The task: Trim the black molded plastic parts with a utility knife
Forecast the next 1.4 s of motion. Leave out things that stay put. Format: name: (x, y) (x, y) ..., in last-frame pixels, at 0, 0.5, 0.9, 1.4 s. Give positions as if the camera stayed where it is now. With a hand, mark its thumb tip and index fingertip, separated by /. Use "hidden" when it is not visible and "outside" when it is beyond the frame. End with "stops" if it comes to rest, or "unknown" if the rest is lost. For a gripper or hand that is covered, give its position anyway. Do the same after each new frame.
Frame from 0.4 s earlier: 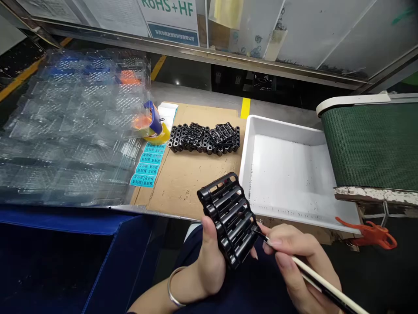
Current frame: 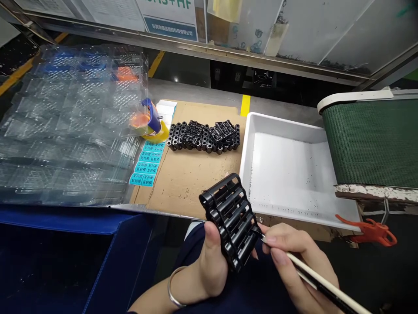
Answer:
black molded plastic part: (229, 221) (229, 219) (230, 220) (229, 206)
slim utility knife with wooden stick: (312, 276) (322, 273) (326, 272) (334, 243)
left hand: (207, 222)/(268, 236) (207, 217)/(268, 235) (208, 218)/(266, 232) (210, 203)/(247, 212)
right hand: (270, 250)/(264, 245) (275, 246)/(269, 244) (275, 244)/(268, 243) (284, 224)/(276, 228)

